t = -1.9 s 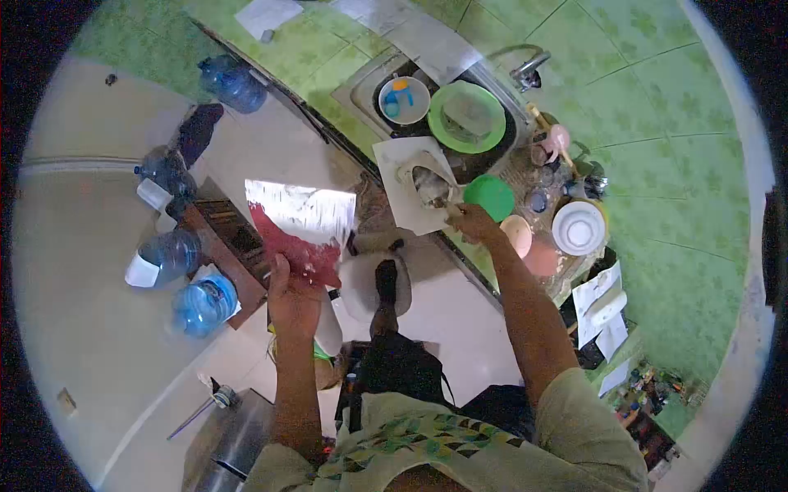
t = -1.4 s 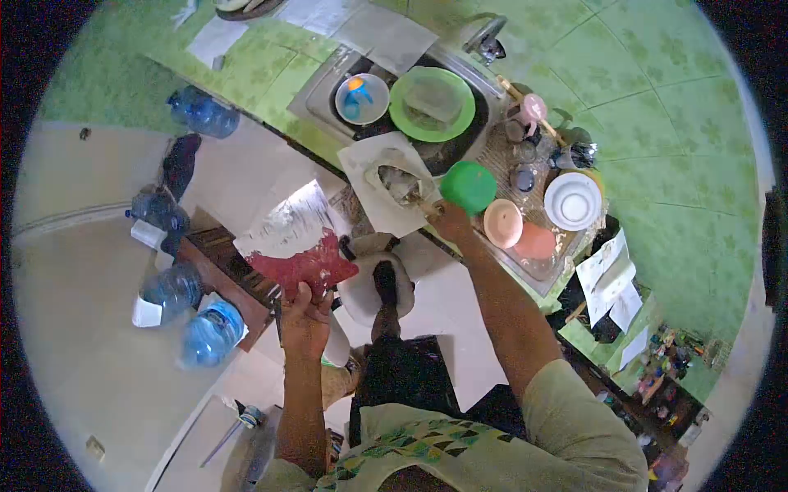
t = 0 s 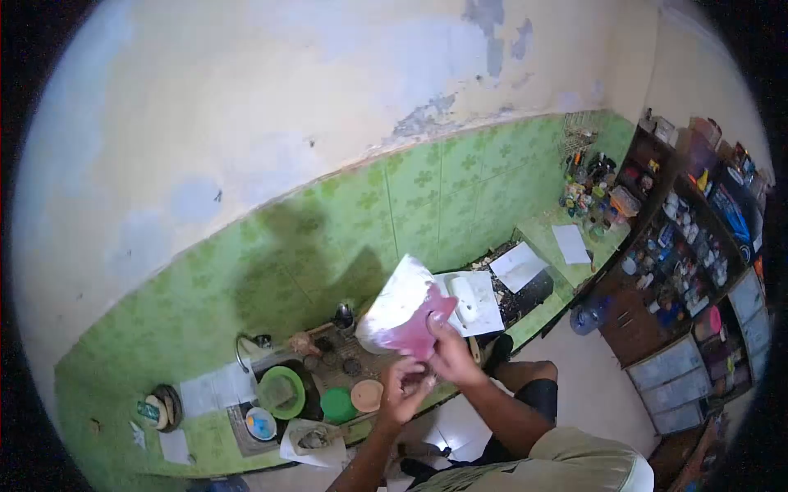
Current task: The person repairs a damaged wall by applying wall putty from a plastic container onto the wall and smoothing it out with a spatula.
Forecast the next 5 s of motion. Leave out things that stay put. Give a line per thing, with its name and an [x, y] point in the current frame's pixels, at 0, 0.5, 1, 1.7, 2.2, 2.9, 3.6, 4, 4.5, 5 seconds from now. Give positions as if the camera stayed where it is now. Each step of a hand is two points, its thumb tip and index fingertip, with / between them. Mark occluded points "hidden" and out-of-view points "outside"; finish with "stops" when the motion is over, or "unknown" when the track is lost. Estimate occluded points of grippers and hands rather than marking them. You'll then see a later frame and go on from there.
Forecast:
wide red plastic spatula: [409, 310] [475, 163] [460, 104] [464, 107] [426, 105] [441, 98] [443, 103] [400, 122] [488, 102] [414, 119]
left hand: [420, 378]/[408, 359] [284, 238]/[266, 244] [295, 222]/[284, 222] [299, 215]/[288, 218] [286, 238]/[285, 223] [297, 214]/[279, 227] [298, 214]/[277, 226] [298, 213]/[285, 227] [296, 212]/[269, 229] [301, 209]/[281, 226]
right hand: [435, 318]/[420, 315] [491, 166]/[484, 160] [455, 110]/[456, 112] [454, 115]/[458, 106] [431, 122]/[432, 107] [445, 116]/[445, 106] [440, 119]/[439, 114] [409, 133]/[406, 122] [490, 109]/[491, 107] [424, 123]/[424, 117]

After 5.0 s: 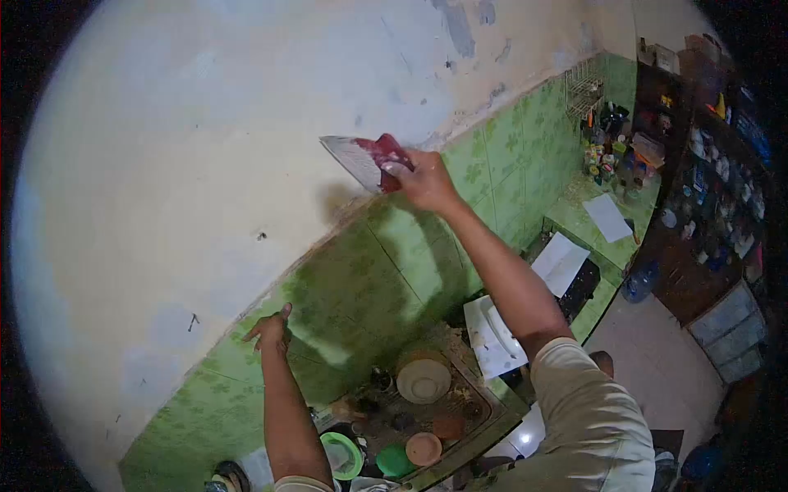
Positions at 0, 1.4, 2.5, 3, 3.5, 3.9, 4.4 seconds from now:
wide red plastic spatula: [372, 162] [400, 139] [348, 174] [436, 107] [384, 129] [398, 91] [336, 166]
right hand: [388, 165]/[386, 154] [418, 161]/[413, 153] [355, 197]/[357, 184] [452, 106]/[454, 101] [382, 161]/[385, 139] [401, 119]/[405, 99] [358, 170]/[357, 172]

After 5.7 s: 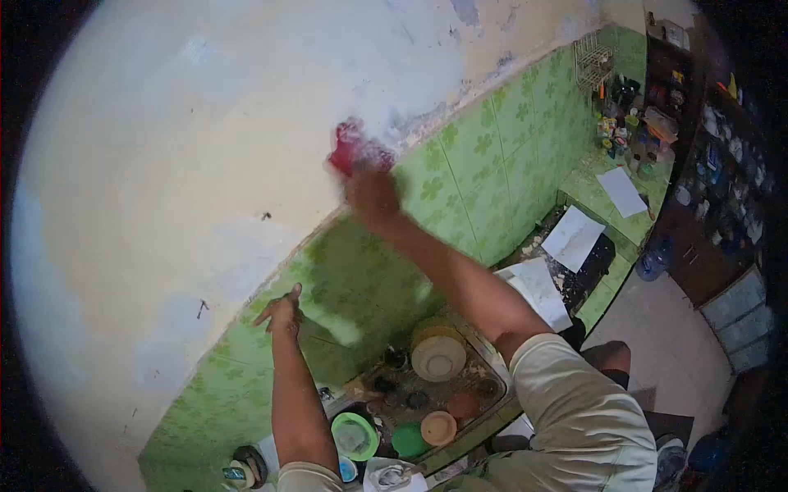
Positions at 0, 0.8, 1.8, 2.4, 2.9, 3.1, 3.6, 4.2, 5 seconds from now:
wide red plastic spatula: [357, 150] [438, 137] [280, 197] [470, 125] [525, 384] [484, 453] [501, 450] [491, 468] [489, 473]
left hand: [296, 282]/[296, 298] [296, 284]/[284, 283] [301, 284]/[285, 293] [312, 293]/[293, 291] [348, 438]/[346, 426] outside [404, 468]/[415, 462] [398, 471]/[400, 467] [398, 477]/[403, 473]
right hand: [363, 184]/[363, 182] [444, 126]/[445, 123] [289, 224]/[290, 213] [483, 134]/[481, 122] [541, 393]/[539, 384] [498, 458]/[494, 451] [511, 456]/[512, 443] [500, 472]/[500, 464] [500, 483]/[497, 468]

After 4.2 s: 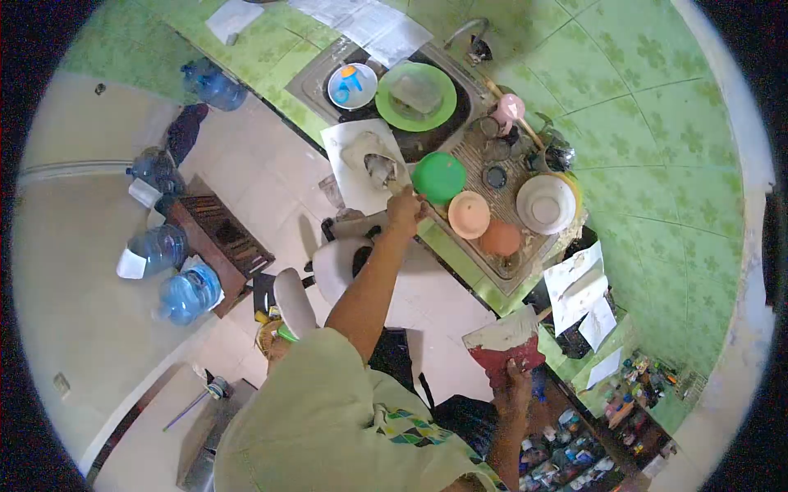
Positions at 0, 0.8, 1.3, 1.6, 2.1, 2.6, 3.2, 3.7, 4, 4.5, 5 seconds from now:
wide red plastic spatula: [504, 346] [496, 346] [501, 349] [503, 349] [502, 346] [500, 342] [496, 342] [497, 343] [499, 345] [498, 338] [523, 302]
small metal trowel with wooden handle: [390, 180] [383, 183] [382, 182] [383, 181] [383, 181] [378, 174] [379, 175] [376, 172] [378, 173] [376, 172] [379, 194]
left hand: [413, 188]/[416, 187] [399, 188]/[400, 189] [401, 190]/[392, 192] [401, 187]/[393, 192] [402, 189]/[393, 193] [400, 178]/[394, 183] [390, 183]/[391, 186] [388, 180]/[387, 182] [388, 180]/[389, 182] [390, 188]/[389, 187] [394, 234]/[382, 217]
right hand: [510, 364]/[509, 355] [495, 369]/[502, 352] [506, 367]/[509, 355] [509, 366]/[513, 351] [503, 366]/[507, 351] [499, 363]/[504, 349] [500, 362]/[503, 350] [500, 364]/[503, 351] [502, 365]/[508, 352] [501, 361]/[504, 348] [531, 321]/[530, 308]

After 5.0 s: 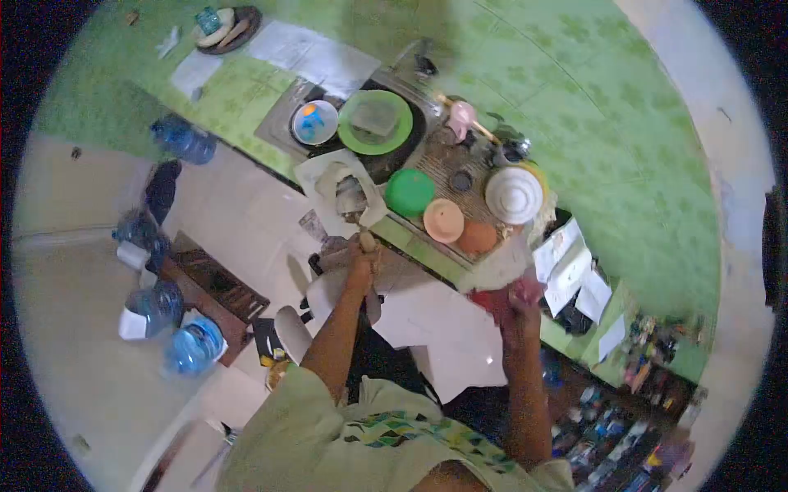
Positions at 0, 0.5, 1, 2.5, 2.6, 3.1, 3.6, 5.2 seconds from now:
wide red plastic spatula: [505, 280] [500, 249] [562, 278] [603, 308] [605, 299] [517, 313] [495, 299] [524, 340]
small metal trowel with wooden handle: [357, 215] [364, 189] [411, 214] [403, 258] [404, 287] [386, 273] [375, 253] [364, 205]
left hand: [377, 248]/[364, 236] [355, 264]/[354, 226] [383, 265]/[396, 237] [355, 275]/[387, 265] [372, 302]/[392, 297] [366, 305]/[369, 300] [355, 284]/[352, 275] [368, 202]/[380, 205]
right hand: [516, 295]/[513, 285] [540, 254]/[525, 235] [599, 283]/[585, 258] [634, 315]/[620, 292] [640, 305]/[626, 276] [565, 309]/[540, 274] [539, 295]/[524, 271] [545, 341]/[535, 328]

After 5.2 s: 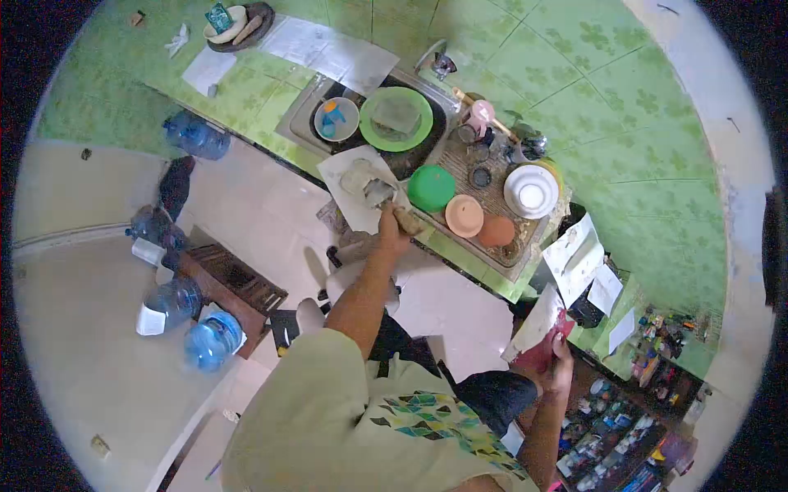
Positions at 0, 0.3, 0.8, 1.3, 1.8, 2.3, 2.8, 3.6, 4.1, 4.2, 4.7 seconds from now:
wide red plastic spatula: [540, 335] [536, 336] [537, 343] [574, 329] [707, 297] [740, 271] [744, 195] [752, 232] [757, 212] [757, 239] [755, 218]
small metal trowel with wooden handle: [388, 203] [384, 200] [383, 196] [372, 196] stops
left hand: [393, 201]/[404, 204] [386, 194]/[396, 202] [392, 190]/[404, 197] [402, 204]/[415, 211] [605, 100]/[584, 91] [680, 103]/[646, 73] [681, 99]/[648, 75] [675, 92]/[645, 73] [673, 90]/[644, 74] [676, 96]/[647, 76] [677, 94]/[650, 78]
right hand: [560, 336]/[551, 324] [557, 340]/[548, 328] [555, 347]/[548, 339] [588, 342]/[577, 330] [705, 312]/[706, 303] [739, 273]/[739, 271] [736, 192]/[745, 199] [745, 229]/[749, 230] [751, 218]/[757, 214] [751, 233]/[755, 229] [748, 222]/[753, 217]

